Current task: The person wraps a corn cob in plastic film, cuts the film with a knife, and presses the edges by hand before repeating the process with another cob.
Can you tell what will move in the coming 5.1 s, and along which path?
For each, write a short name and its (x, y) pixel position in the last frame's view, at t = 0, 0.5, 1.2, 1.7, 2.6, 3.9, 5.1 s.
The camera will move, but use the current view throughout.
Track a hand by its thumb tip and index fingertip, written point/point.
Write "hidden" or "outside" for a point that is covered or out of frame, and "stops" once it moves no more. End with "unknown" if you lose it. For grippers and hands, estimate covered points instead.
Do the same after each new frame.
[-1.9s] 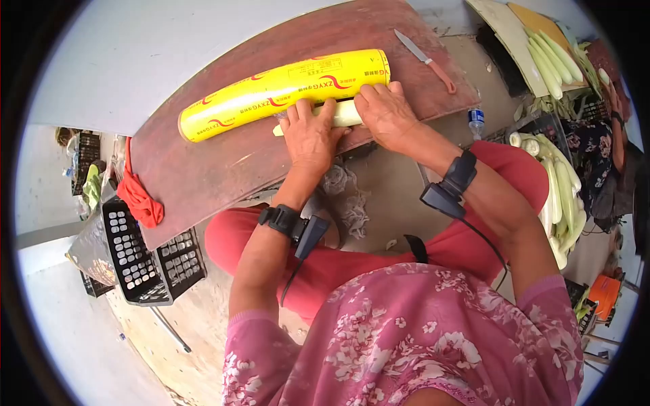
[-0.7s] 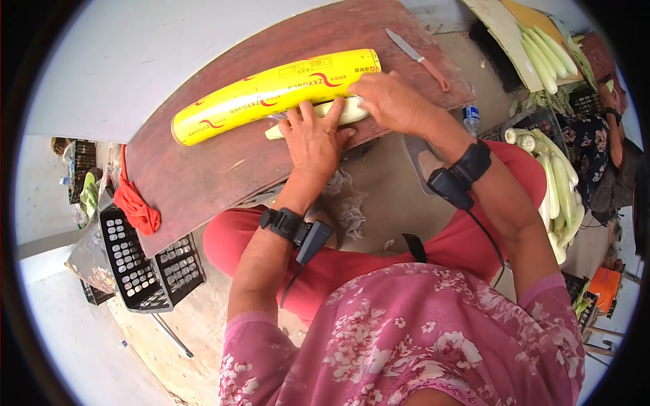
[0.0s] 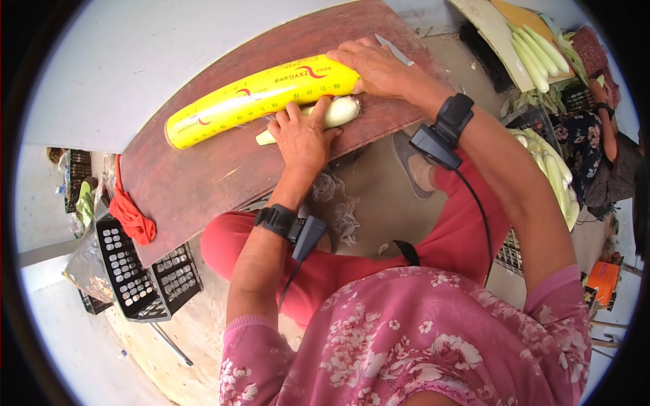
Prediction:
yellow plastic film roll: (264, 96) (266, 86) (262, 83) (265, 82) (262, 86) stops
right hand: (355, 85)/(331, 54) (353, 72)/(330, 46) (351, 72)/(332, 42) (355, 67)/(332, 40) (350, 129)/(345, 106) (361, 80)/(368, 73) (406, 66)/(423, 75)

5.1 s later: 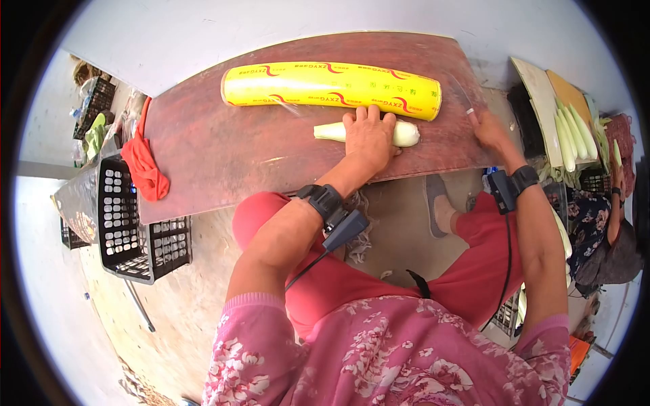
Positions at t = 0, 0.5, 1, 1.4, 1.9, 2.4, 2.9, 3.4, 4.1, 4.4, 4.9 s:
husked corn cob: (367, 132) (366, 133) (366, 134) (359, 134) (356, 133) (355, 134) (354, 134) (353, 135) (355, 135) (352, 137) (348, 136)
pink-handled knife: (469, 109) (438, 67) (344, 108) (328, 109) (320, 103) (319, 105) (310, 106) (302, 114) (297, 124) (293, 132) (295, 142)
left hand: (397, 149)/(389, 124) (397, 150)/(390, 126) (397, 146)/(391, 123) (398, 136)/(390, 110) (404, 127)/(396, 101) (405, 127)/(395, 98) (396, 124)/(389, 97) (403, 132)/(397, 109) (403, 134)/(403, 116) (405, 132)/(401, 112) (401, 128)/(392, 110)
right hand: (467, 114)/(478, 126) (469, 75)/(464, 66) (381, 105)/(374, 97) (356, 114)/(352, 98) (328, 103)/(340, 91) (325, 105)/(336, 94) (316, 102)/(328, 94) (310, 113)/(320, 102) (306, 121)/(316, 113) (303, 128)/(312, 118) (312, 142)/(316, 133)

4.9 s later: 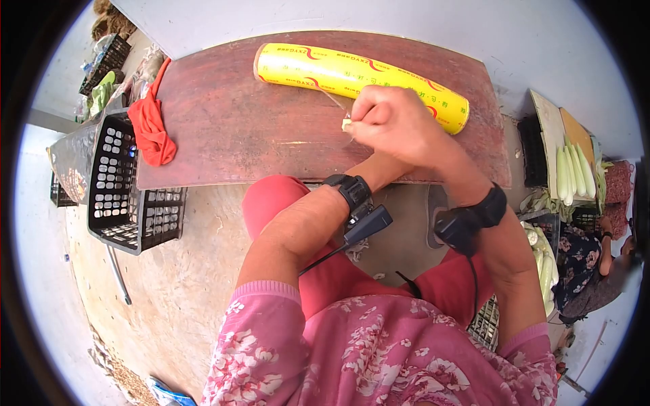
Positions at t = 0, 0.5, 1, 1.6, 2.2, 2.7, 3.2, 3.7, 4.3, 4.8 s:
husked corn cob: (376, 132) (393, 139) (394, 140) (395, 139) (394, 134) (394, 132) (393, 132) (393, 132) (388, 130) (385, 129)
pink-handled knife: (347, 122) (482, 96) (467, 131) (473, 123) (473, 123) (469, 133) (482, 93) (360, 103) (354, 105) (342, 113)
left hand: (428, 134)/(424, 115) (419, 161)/(417, 135) (416, 162)/(416, 131) (418, 159)/(417, 129) (419, 155)/(414, 127) (420, 155)/(413, 129) (420, 155)/(413, 130) (419, 154)/(414, 130) (422, 149)/(419, 116) (420, 142)/(422, 112)
right hand: (354, 127)/(360, 120) (481, 105)/(485, 99) (471, 148)/(466, 139) (439, 133)/(442, 100) (468, 122)/(469, 103) (461, 147)/(470, 146) (506, 110)/(505, 104) (399, 99)/(398, 94) (387, 102)/(385, 102) (377, 118)/(361, 104)

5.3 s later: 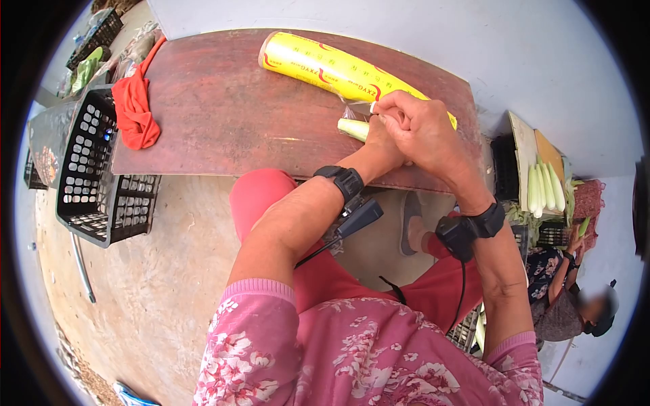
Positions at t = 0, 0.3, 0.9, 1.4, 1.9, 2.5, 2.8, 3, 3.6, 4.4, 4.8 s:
husked corn cob: (376, 135) (375, 135) (375, 136) (375, 137) (384, 141) (383, 142) (385, 142) (387, 141) stops
pink-handled knife: (373, 108) (370, 108) (364, 105) (361, 117) (462, 80) (433, 91) (441, 83) (445, 81) (448, 82) (445, 79) (444, 79)
left hand: (412, 149)/(416, 124) (412, 151)/(413, 129) (414, 153)/(413, 131) (414, 155)/(411, 133) (408, 165)/(403, 142) (407, 164)/(404, 136) (406, 165)/(406, 139) (408, 164)/(406, 135) (400, 163)/(409, 135) stops
right hand: (385, 118)/(385, 108) (381, 117)/(383, 112) (370, 108)/(371, 101) (365, 115)/(369, 110) (474, 97)/(473, 88) (427, 118)/(433, 103) (441, 98)/(438, 90) (443, 95)/(439, 88) stops

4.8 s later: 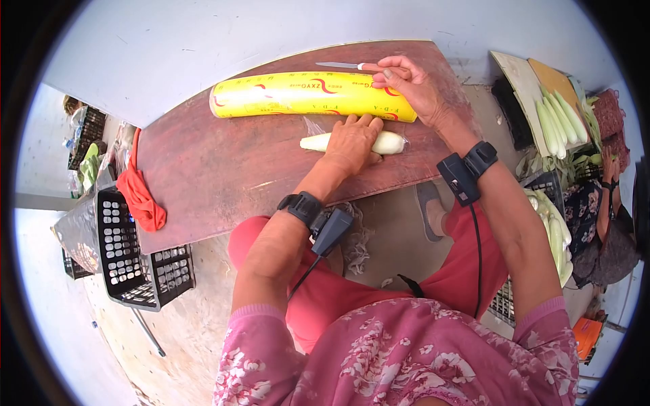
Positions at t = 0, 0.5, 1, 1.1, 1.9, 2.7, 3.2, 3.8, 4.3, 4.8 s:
pink-handled knife: (360, 67) (364, 63) (364, 99) (357, 104) (352, 110) (358, 115) (361, 115) (359, 121) (359, 123) (364, 124)
right hand: (384, 72)/(378, 66) (391, 65)/(384, 63) (397, 95)/(389, 89) (385, 100)/(379, 94) (382, 101)/(375, 97) (387, 109)/(379, 103) (387, 108)/(381, 106) (386, 115)/(381, 114) (388, 118)/(380, 117) (391, 119)/(383, 117)

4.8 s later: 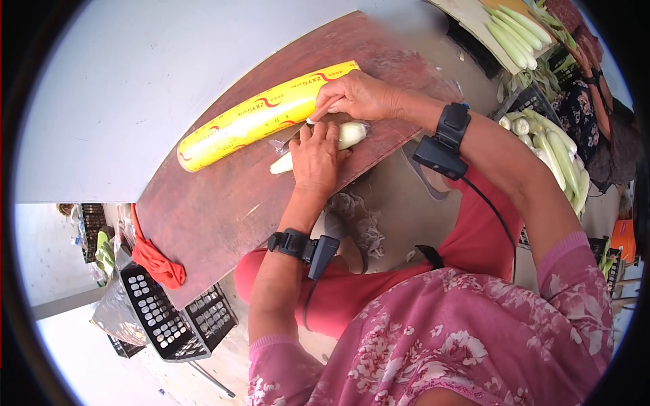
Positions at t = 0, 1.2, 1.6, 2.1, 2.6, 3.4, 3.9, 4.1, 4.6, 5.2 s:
husked corn cob: (319, 147) (319, 146) (322, 156) (326, 166) (330, 164) (405, 141) (395, 155) (389, 147) (409, 151) (392, 143)
pink-handled knife: (310, 122) (419, 89) (406, 64) (379, 88) (392, 85) hidden hidden hidden hidden (438, 65)
left hand: (344, 153)/(333, 125) (342, 152)/(331, 126) (345, 167)/(338, 137) (352, 175)/(341, 146) (353, 174)/(342, 145) (430, 165)/(405, 111) (379, 164)/(411, 128) (358, 169)/(412, 126) (381, 174)/(432, 135) (348, 158)/(433, 129)
right hand: (332, 106)/(325, 108) (443, 82)/(436, 77) (431, 68)/(428, 70) (400, 93)/(411, 90) (403, 103)/(403, 96) (483, 132)/(364, 98) (446, 93)/(327, 83) (470, 22)/(321, 64) (412, 40)/(331, 35) outside

